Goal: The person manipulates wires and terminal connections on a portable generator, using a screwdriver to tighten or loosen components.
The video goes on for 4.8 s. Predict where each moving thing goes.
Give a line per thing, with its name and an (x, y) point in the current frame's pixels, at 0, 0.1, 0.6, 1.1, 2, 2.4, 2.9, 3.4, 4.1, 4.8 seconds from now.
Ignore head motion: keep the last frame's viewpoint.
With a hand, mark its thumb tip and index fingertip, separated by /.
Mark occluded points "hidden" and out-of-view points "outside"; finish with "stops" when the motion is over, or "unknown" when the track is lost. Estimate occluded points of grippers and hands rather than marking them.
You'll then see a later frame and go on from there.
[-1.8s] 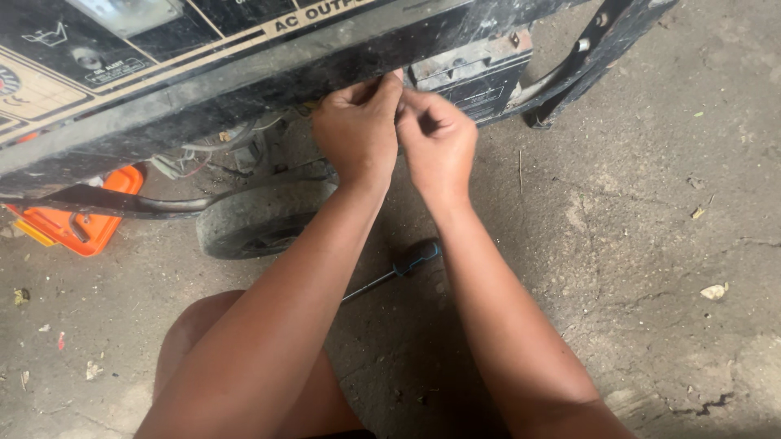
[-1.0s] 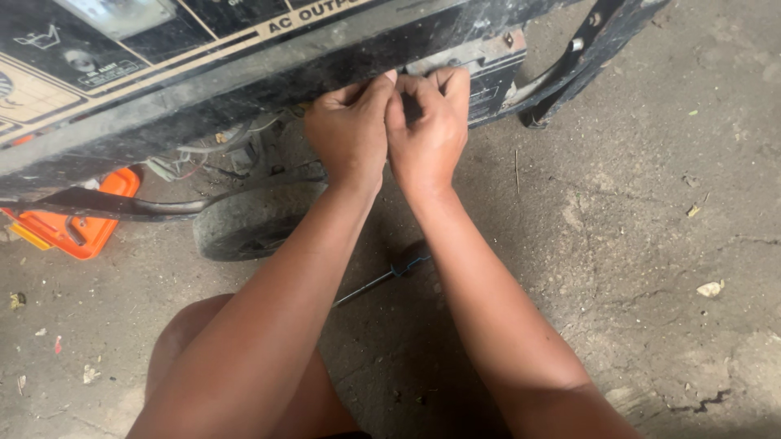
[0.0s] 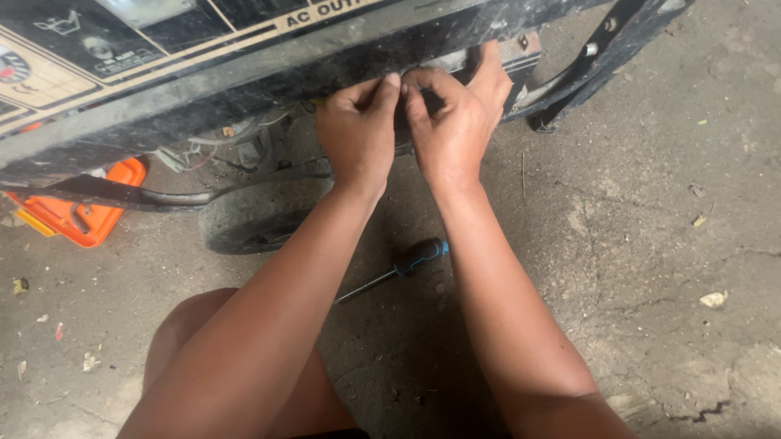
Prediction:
left hand: (393, 78)/(396, 77) (388, 84)/(392, 78) (391, 86)/(381, 89) (388, 87)/(377, 89) (388, 90)/(378, 91) (387, 89)/(379, 91) (389, 93)/(382, 92) (396, 87)/(388, 87) (395, 85)/(381, 89) (393, 85)/(378, 89)

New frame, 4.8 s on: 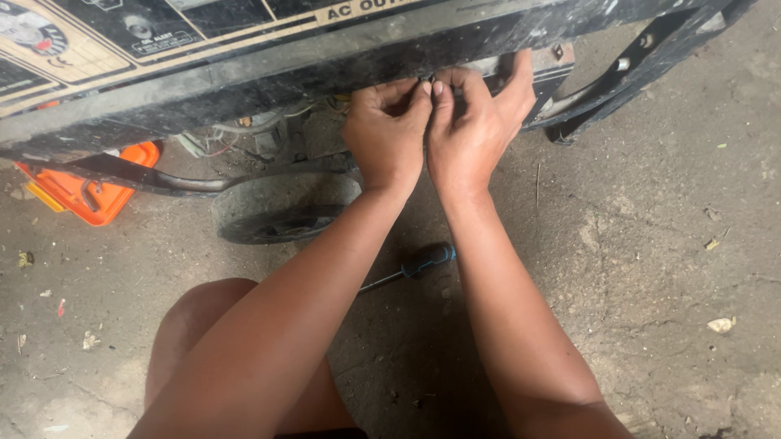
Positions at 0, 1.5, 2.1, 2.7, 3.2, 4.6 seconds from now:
left hand: (425, 85)/(409, 87) (420, 89)/(415, 87) (412, 83)/(409, 87) (411, 90)/(411, 86) (414, 88)/(411, 84) (409, 82)/(406, 87)
right hand: (440, 87)/(446, 81) (433, 115)/(435, 84) (435, 119)/(435, 87) stops

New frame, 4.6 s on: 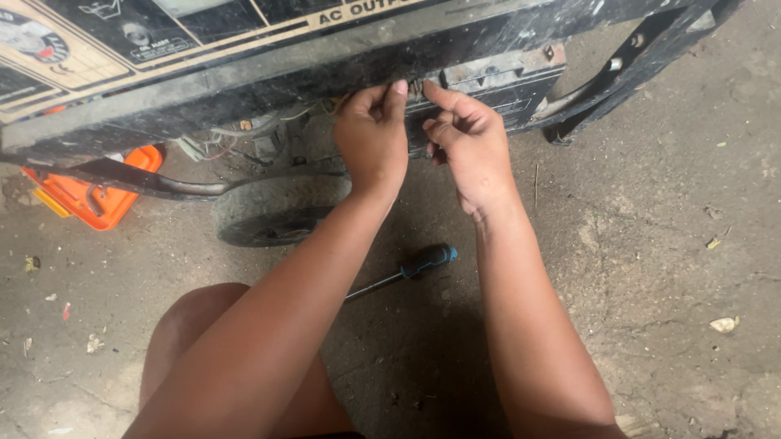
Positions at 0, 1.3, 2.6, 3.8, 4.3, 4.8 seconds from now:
left hand: (402, 85)/(400, 90) (405, 85)/(400, 87) (398, 137)/(385, 149) (214, 281)/(219, 275) (135, 240)/(141, 229) (56, 210)/(55, 198)
right hand: (426, 125)/(423, 88) (428, 127)/(422, 87) (426, 133)/(420, 92) (424, 107)/(430, 112) unknown

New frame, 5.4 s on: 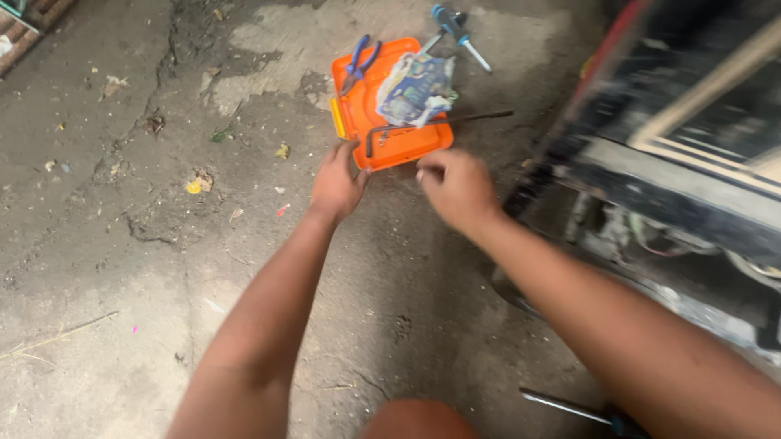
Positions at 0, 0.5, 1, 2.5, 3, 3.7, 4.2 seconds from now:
blue and black nut driver: (461, 38) (461, 38) (454, 9) outside outside outside outside
left hand: (367, 172)/(355, 140) (350, 200)/(326, 172) (348, 201)/(331, 181) (620, 431)/(563, 421) (755, 354)/(743, 344) outside outside
right hand: (422, 173)/(424, 166) (446, 76)/(452, 76) (468, 45)/(488, 31) outside outside outside outside

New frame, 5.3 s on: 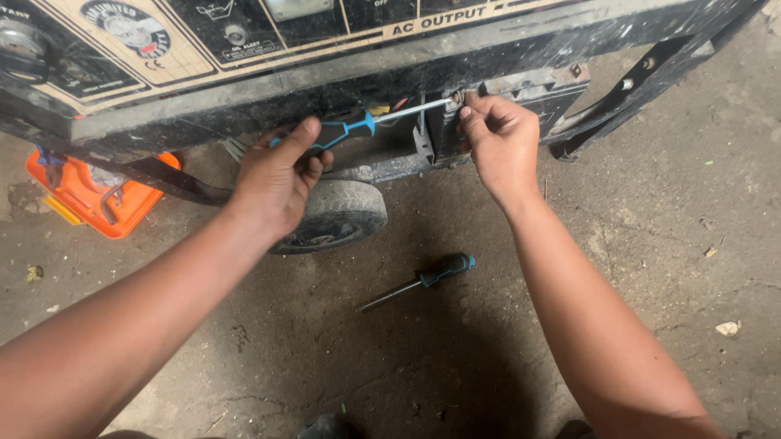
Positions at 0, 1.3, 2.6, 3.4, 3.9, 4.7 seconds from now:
left hand: (313, 126)/(309, 135) (307, 139)/(295, 142) (295, 145)/(307, 166) (304, 146)/(300, 144) (294, 141)/(295, 157) (301, 140)/(303, 148)

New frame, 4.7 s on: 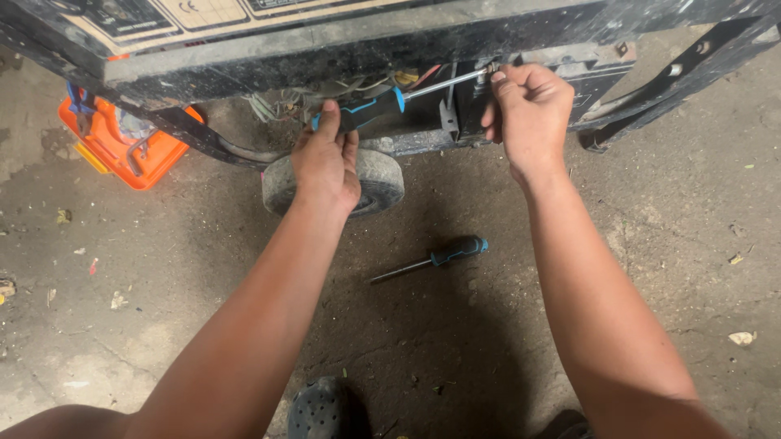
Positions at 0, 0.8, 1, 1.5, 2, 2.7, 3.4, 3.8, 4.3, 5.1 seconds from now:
blue and black nut driver: (398, 100) (393, 95) (392, 92) (394, 95) (396, 96) (397, 98) (400, 96) (395, 98) (398, 102) (377, 108)
left hand: (325, 104)/(326, 114) (332, 105)/(331, 111) (336, 104)/(334, 110) (339, 107)/(336, 109) (351, 104)/(345, 110) (352, 115)/(337, 108) (351, 115)/(344, 104) (336, 99)/(341, 112) (343, 111)/(345, 116) (332, 127)/(330, 121)
right hand: (496, 70)/(490, 85) (495, 61)/(500, 77) (493, 62)/(499, 78) (495, 64)/(501, 75) (498, 61)/(501, 76) (496, 62)/(505, 73) (496, 68)/(496, 92) (499, 59)/(498, 93) (500, 55)/(502, 89) (497, 64)/(505, 69)

